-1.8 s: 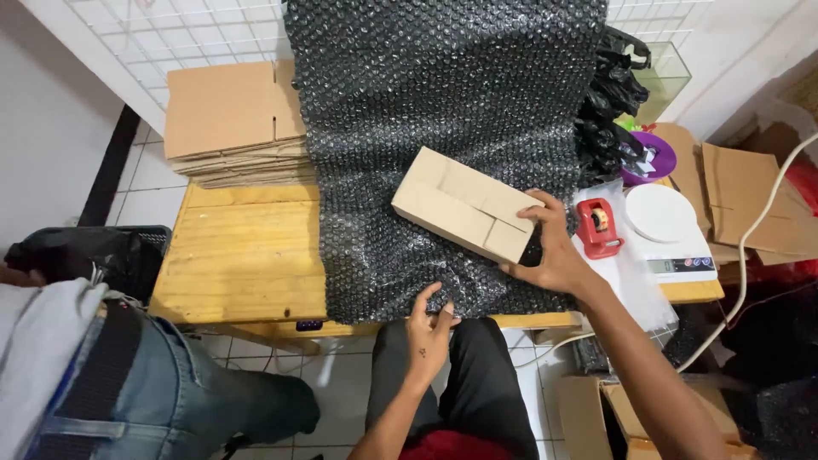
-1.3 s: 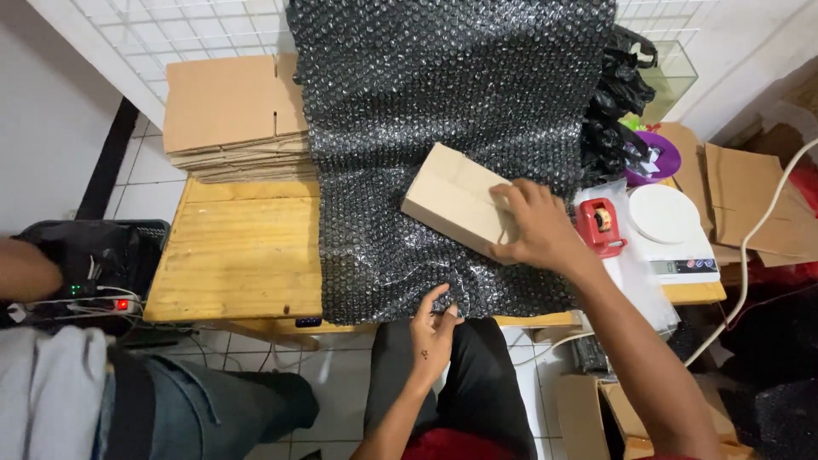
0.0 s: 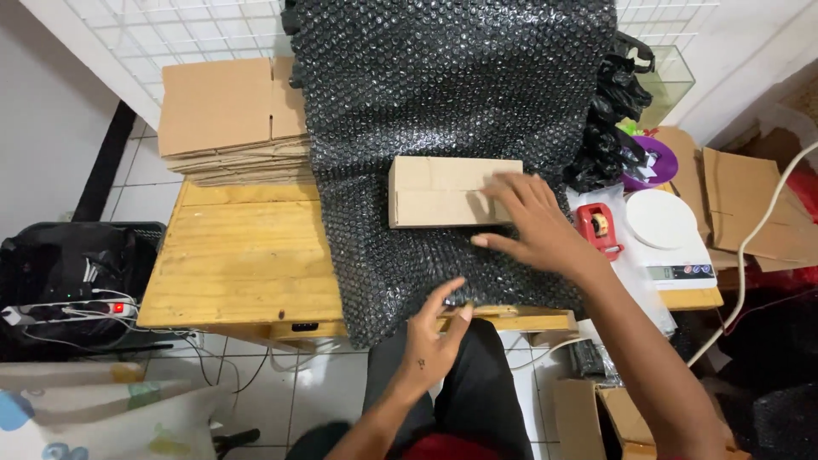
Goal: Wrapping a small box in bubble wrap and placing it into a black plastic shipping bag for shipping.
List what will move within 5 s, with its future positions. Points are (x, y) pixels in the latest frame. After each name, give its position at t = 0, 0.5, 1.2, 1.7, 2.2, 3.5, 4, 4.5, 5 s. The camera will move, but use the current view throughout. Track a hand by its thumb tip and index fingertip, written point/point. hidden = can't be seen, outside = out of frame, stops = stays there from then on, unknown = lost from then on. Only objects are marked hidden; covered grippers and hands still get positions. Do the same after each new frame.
small cardboard box: (455, 192) (455, 192) (453, 159) (462, 162) hidden hidden hidden hidden hidden
black bubble wrap sheet: (450, 135) (450, 123) (450, 119) (451, 120) (458, 130) (445, 156) stops
left hand: (468, 309)/(465, 279) (439, 268)/(436, 223) (422, 192)/(414, 161) (438, 178)/(431, 154) (435, 194)/(429, 186) (440, 221)/(421, 220) (441, 220)/(420, 222) (350, 221)/(334, 221) (319, 250)/(325, 269)
right hand: (477, 241)/(481, 192) (547, 255)/(539, 231) (534, 184)/(540, 164) (486, 178)/(499, 159) (492, 193)/(502, 180) (502, 206)/(516, 213) stops

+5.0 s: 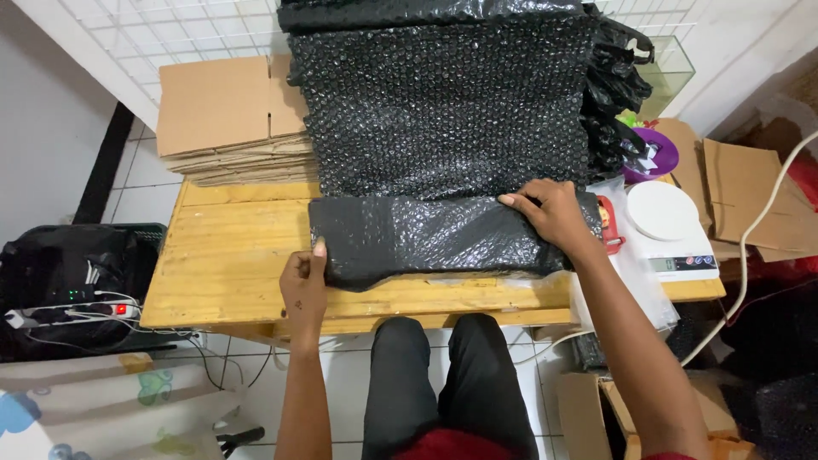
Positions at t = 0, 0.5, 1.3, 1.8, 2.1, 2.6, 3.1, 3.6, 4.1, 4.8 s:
left hand: (318, 247)/(325, 266) (431, 223)/(417, 201) (438, 205)/(409, 215) (495, 208)/(486, 189) (508, 210)/(487, 204) (493, 195)/(476, 207) (527, 212)/(497, 200) (520, 215)/(502, 190) (514, 214)/(497, 202) (515, 215)/(497, 202)
right hand: (504, 196)/(516, 206) (502, 196)/(510, 205) (500, 191)/(517, 206) (500, 191)/(517, 204) (515, 196)/(528, 195) (583, 210)/(584, 195) (603, 226)/(634, 203) (588, 229)/(611, 204) (586, 219)/(600, 211) (584, 268)/(587, 241)

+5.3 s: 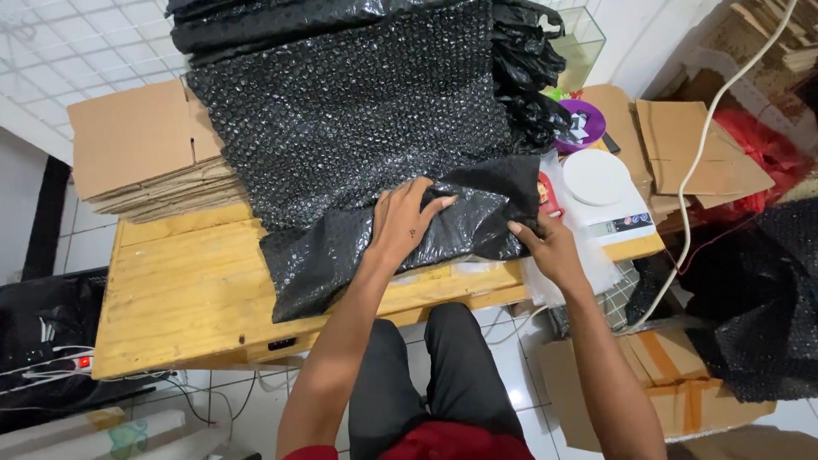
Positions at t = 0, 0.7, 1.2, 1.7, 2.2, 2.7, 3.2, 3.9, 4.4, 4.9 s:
left hand: (449, 199)/(432, 184) (450, 194)/(440, 183) (446, 188)/(434, 183) (441, 184)/(430, 190) (450, 209)/(436, 208) (454, 237)/(442, 232) (462, 239)/(447, 229) (456, 244)/(444, 236) (465, 250)/(445, 245) (482, 260)/(450, 256)
right hand: (515, 227)/(515, 222) (507, 216)/(512, 210) (516, 213)/(523, 187) (490, 184)/(509, 195) (482, 198)/(484, 168) (472, 209)/(483, 189) (492, 227)/(481, 197) (477, 207)/(490, 210) (478, 208)/(500, 213) (483, 201)/(501, 214)

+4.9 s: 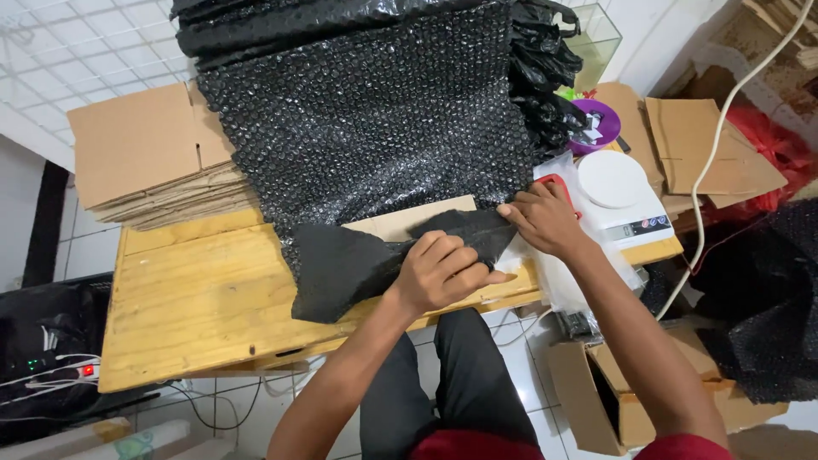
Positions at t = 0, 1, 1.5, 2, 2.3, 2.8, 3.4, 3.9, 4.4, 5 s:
small cardboard box: (409, 220) (386, 221) hidden hidden hidden hidden hidden hidden hidden hidden
left hand: (512, 278)/(479, 274) (488, 238)/(485, 220) (460, 211)/(488, 204) (470, 203)/(475, 164) (468, 204)/(452, 195) (430, 160)/(438, 181) (423, 185)/(416, 181) (463, 200)/(454, 202) (461, 186)/(447, 190) (461, 182)/(440, 187)
right hand: (500, 209)/(518, 222) (499, 206)/(496, 190) (498, 201)/(504, 190) (480, 223)/(472, 220) (486, 217)/(475, 212) (485, 215)/(476, 207) (483, 216)/(476, 207) (484, 216)/(480, 209) (478, 234)/(481, 219) (482, 229)/(483, 213)

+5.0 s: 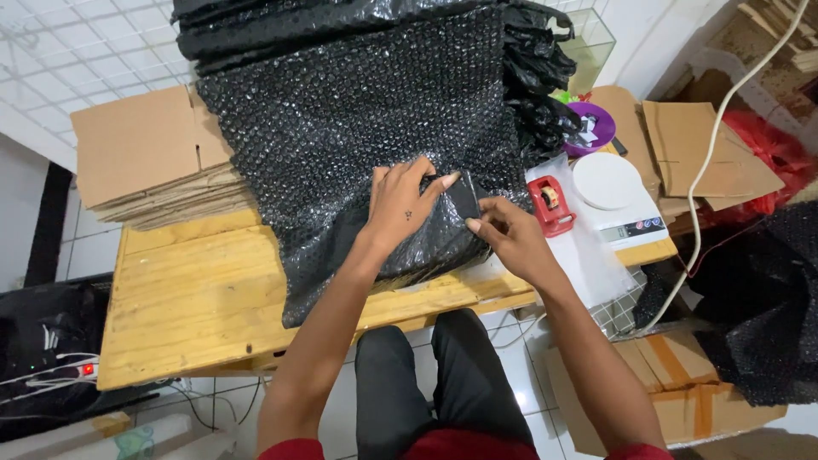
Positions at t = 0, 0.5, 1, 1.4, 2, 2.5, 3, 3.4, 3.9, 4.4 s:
left hand: (452, 179)/(432, 185) (450, 183)/(427, 184) (452, 186)/(422, 188) (455, 189)/(421, 189) (434, 186)/(414, 189) (425, 229)/(418, 203) (413, 227)/(412, 201) (312, 249)/(311, 235) (318, 307)/(293, 276) (331, 308)/(336, 268)
right hand: (474, 226)/(475, 210) (474, 220)/(481, 206) (475, 220)/(482, 215) (474, 223)/(479, 222) (446, 181)/(436, 177) (429, 160)/(428, 156) (343, 175)/(351, 200) (341, 212)/(349, 221) (349, 218)/(348, 218) (362, 213)/(361, 217)

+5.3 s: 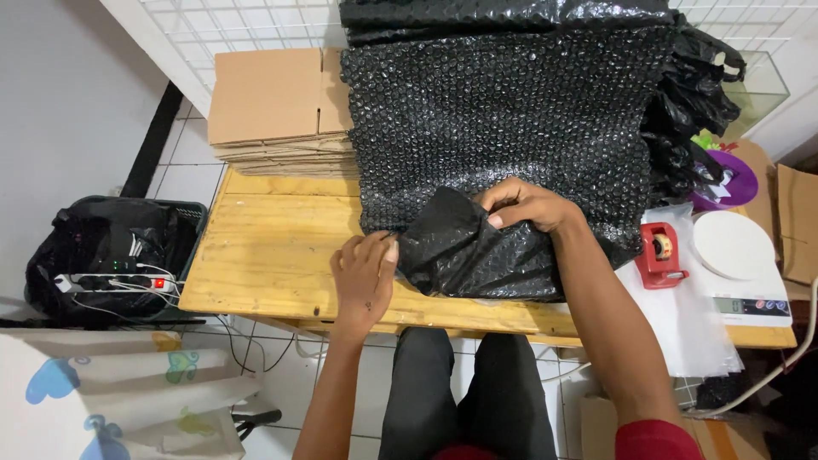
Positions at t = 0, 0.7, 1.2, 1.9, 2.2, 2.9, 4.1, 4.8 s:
left hand: (393, 253)/(395, 243) (417, 265)/(404, 217) (424, 240)/(421, 238) (421, 242)/(426, 218) (428, 244)/(437, 229) (426, 245)/(433, 213) (456, 267)/(462, 245) (449, 240)/(462, 263)
right hand: (484, 225)/(477, 224) (486, 223)/(476, 224) (476, 195)/(455, 194) (470, 194)/(454, 187) (463, 196)/(455, 201) (460, 195)/(457, 219) (514, 253)/(484, 236) (463, 225)/(454, 190)

